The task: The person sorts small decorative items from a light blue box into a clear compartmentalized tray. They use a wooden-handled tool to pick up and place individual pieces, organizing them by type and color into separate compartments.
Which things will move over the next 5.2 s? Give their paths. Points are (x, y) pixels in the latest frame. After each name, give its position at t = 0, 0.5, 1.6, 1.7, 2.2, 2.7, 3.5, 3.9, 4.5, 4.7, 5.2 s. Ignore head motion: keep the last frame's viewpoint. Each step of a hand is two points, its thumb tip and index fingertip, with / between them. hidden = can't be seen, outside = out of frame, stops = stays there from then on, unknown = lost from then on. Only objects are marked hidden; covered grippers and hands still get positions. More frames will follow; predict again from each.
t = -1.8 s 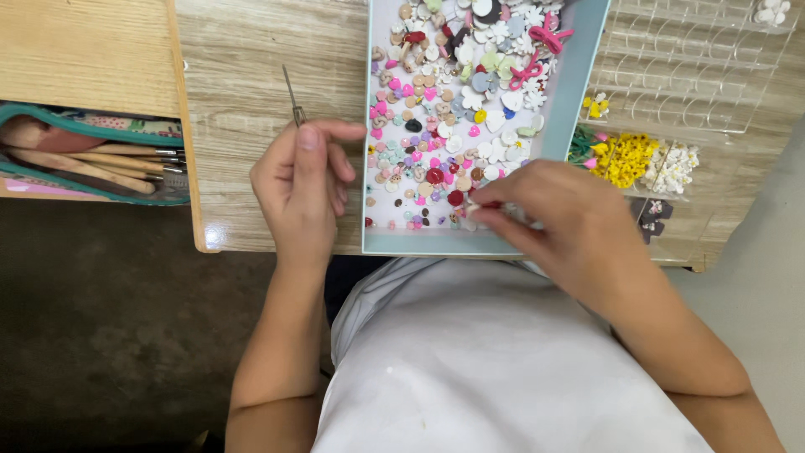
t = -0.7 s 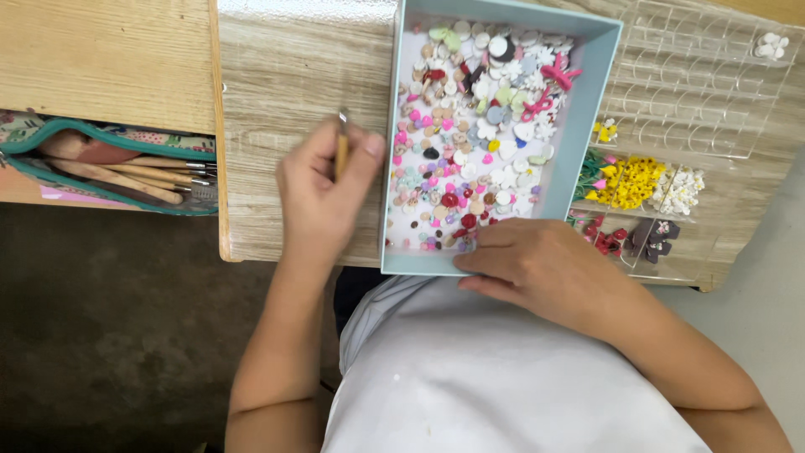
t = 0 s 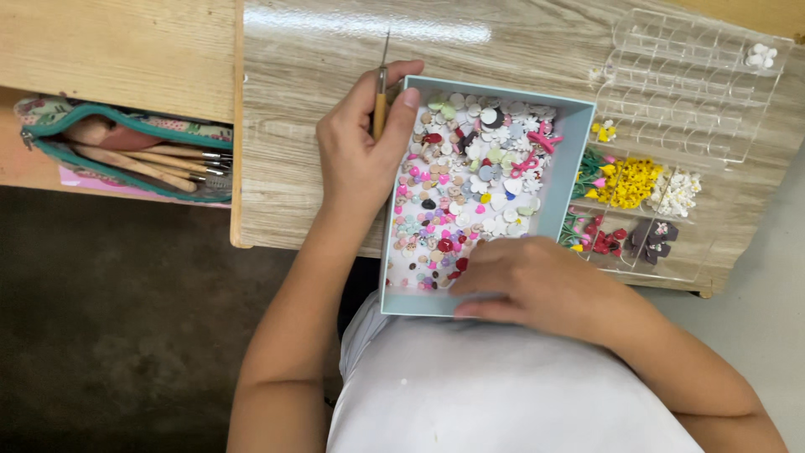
wooden-handled needle tool: (380, 108) (381, 110) (380, 110) (381, 112) (378, 134) (385, 194) (413, 196) (414, 207) (363, 200) (339, 193) (332, 188)
tiny white daisy: hidden hidden hidden hidden hidden hidden (481, 212) (485, 223) (508, 181) hidden hidden
left hand: (410, 95)/(417, 73) (410, 94)/(419, 72) (408, 97)/(418, 72) (409, 99)/(417, 70) (408, 117)/(402, 72) (402, 208)/(440, 160) (457, 204)/(468, 198) (461, 214)/(472, 208) (430, 207)/(430, 187) (394, 191)/(398, 181) (383, 187)/(391, 173)
right hand: (456, 316)/(451, 296) (463, 173)/(463, 167) (540, 157)/(530, 163) (550, 147)/(539, 155) (467, 168)/(458, 162) (457, 184)/(462, 171) (496, 203)/(492, 210) (508, 208)/(497, 220) (506, 180)/(504, 176) (506, 153)/(508, 162) (444, 175)/(442, 161)

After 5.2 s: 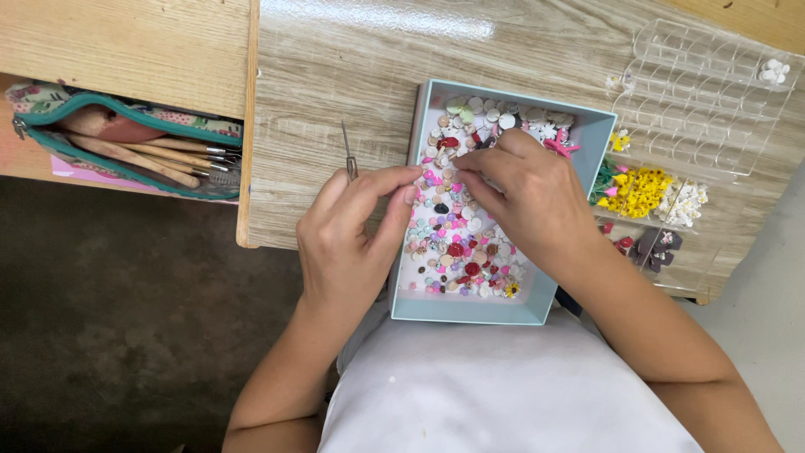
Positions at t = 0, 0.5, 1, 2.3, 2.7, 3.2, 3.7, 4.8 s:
wooden-handled needle tool: (355, 186) (364, 189) (385, 192) (387, 190) (389, 188) (390, 188) (387, 184) hidden
tiny white daisy: hidden (531, 157) (534, 173) (510, 182) (484, 175) hidden hidden hidden
left hand: (407, 186)/(416, 173) (413, 186)/(425, 177) (434, 192)/(445, 182) (436, 190)/(447, 180) (439, 191)/(448, 178) (436, 188)/(448, 179) (435, 185)/(447, 176) (476, 207)/(494, 200)
right hand: (461, 175)/(460, 161) (531, 164)/(534, 161) (531, 172)/(529, 174) (514, 182)/(498, 176) (519, 170)/(474, 159) (543, 144)/(518, 147) (481, 160)/(480, 155) (556, 187)/(543, 197)

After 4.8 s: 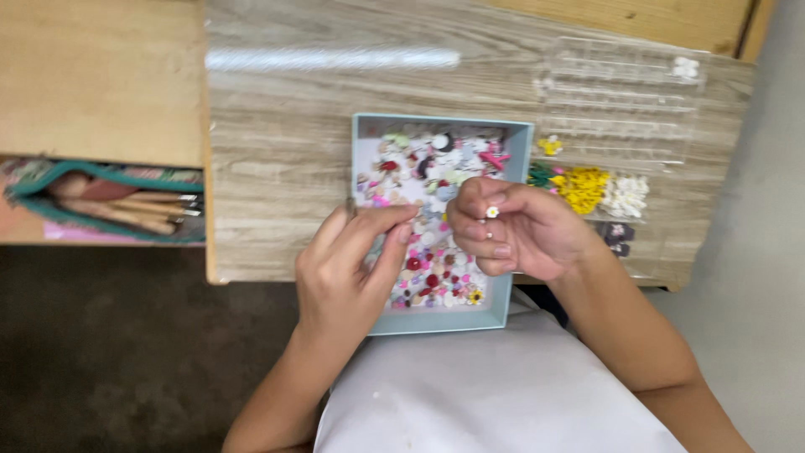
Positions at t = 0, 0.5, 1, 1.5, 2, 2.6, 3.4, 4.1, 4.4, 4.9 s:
wooden-handled needle tool: hidden (456, 244) (518, 252) (495, 243) (319, 230) (304, 215) (313, 210) stops
left hand: (405, 226)/(418, 217) (497, 264)/(505, 248) (551, 272)/(563, 250) (532, 259)/(542, 241) (369, 229)/(373, 209) (350, 217)/(353, 205) (358, 211)/(362, 203) stops
right hand: (486, 198)/(477, 209) (607, 191)/(585, 194) (695, 198)/(673, 186) (674, 201)/(661, 182) (545, 192)/(524, 192) (391, 184)/(391, 181) (445, 210)/(436, 216) (386, 179)/(371, 177) (390, 204)/(385, 204) (395, 180)/(396, 176)

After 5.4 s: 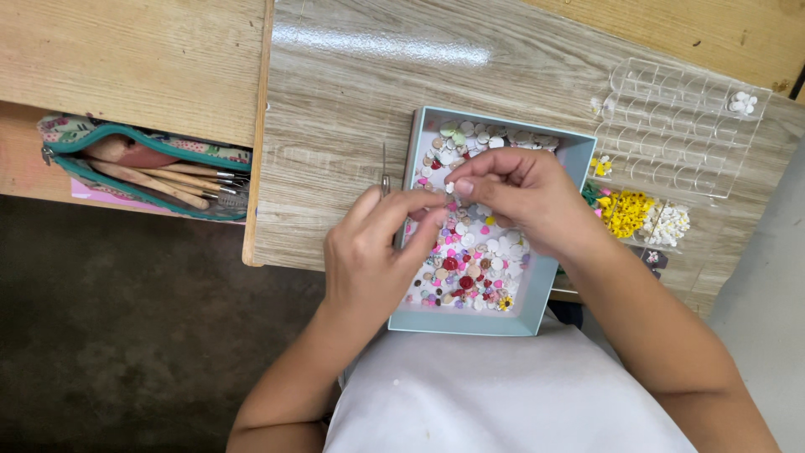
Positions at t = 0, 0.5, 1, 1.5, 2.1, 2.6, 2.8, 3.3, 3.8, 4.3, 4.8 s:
wooden-handled needle tool: (386, 201) (402, 206) (405, 208) (362, 202) (369, 199) (408, 205) (408, 205) (362, 198) (370, 196) (369, 194) (390, 203)
tiny white daisy: (450, 187) (461, 221) (467, 222) hidden hidden hidden hidden hidden hidden hidden hidden
left hand: (437, 211)/(438, 204) (448, 221)/(455, 217) (453, 223)/(460, 222) (419, 206)/(420, 204) (427, 202)/(429, 198) (474, 219)/(472, 198) (472, 219)/(472, 201) (419, 201)/(424, 192) (424, 200)/(431, 192) (422, 196)/(430, 189) (447, 209)/(454, 198)
right hand: (455, 187)/(448, 182) (475, 228)/(469, 209) (478, 229)/(472, 200) (477, 166)/(459, 161) (452, 162)/(449, 153) (493, 196)/(472, 197) (496, 198)/(483, 201) (448, 168)/(439, 162) (450, 164)/(447, 158) (445, 159)/(440, 155) (475, 201)/(456, 199)

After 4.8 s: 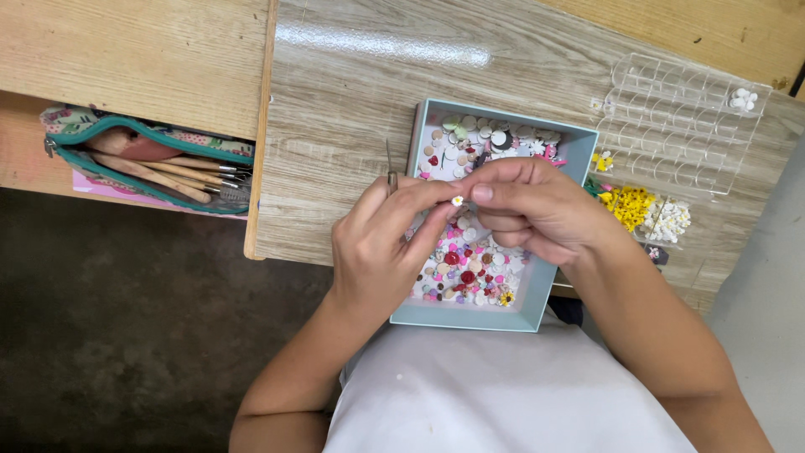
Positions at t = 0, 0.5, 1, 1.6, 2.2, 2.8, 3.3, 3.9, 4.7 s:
wooden-handled needle tool: (394, 196) (401, 198) (369, 189) (370, 190) (398, 200) (392, 185) (387, 185) (383, 188) (392, 185)
tiny white daisy: hidden hidden hidden (440, 182) (477, 198) hidden hidden hidden hidden
pale green flower piece: (455, 128) (455, 128) (455, 128) (455, 128) (455, 128) (455, 128) (461, 132) (447, 204) (447, 204)
left hand: (450, 202)/(457, 191) (459, 205)/(462, 189) (425, 190)/(429, 177) (428, 190)/(429, 182) (460, 211)/(460, 197) (444, 190)/(452, 179) (438, 190)/(449, 178) (434, 191)/(442, 183) (453, 192)/(456, 178)
right hand: (477, 196)/(459, 195) (474, 204)/(462, 194) (463, 152)/(456, 145) (448, 172)/(445, 176) (482, 197)/(467, 206) (468, 165)/(468, 154) (468, 147)/(476, 131) (460, 140)/(463, 134) (476, 177)/(459, 186)

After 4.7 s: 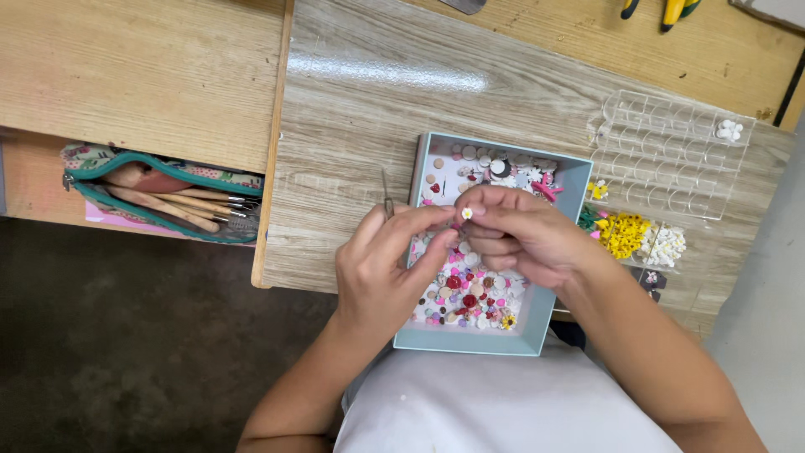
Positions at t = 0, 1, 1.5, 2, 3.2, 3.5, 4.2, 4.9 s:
wooden-handled needle tool: (391, 221) (396, 225) (399, 221) (432, 245) (488, 279) (478, 266) (412, 274) (402, 289)
left hand: (449, 228)/(452, 216) (450, 232)/(453, 218) (451, 230)/(452, 213) (493, 266)/(492, 247) (529, 274)/(529, 269) (529, 269)/(523, 257) (452, 267)/(452, 232) (435, 264)/(414, 217)
right hand: (472, 210)/(456, 218) (476, 175)/(464, 160) (473, 166)/(466, 161) (489, 255)/(481, 250) (703, 265)/(683, 239) (710, 268)/(684, 245) (715, 257)/(723, 246) (594, 278)/(594, 276)

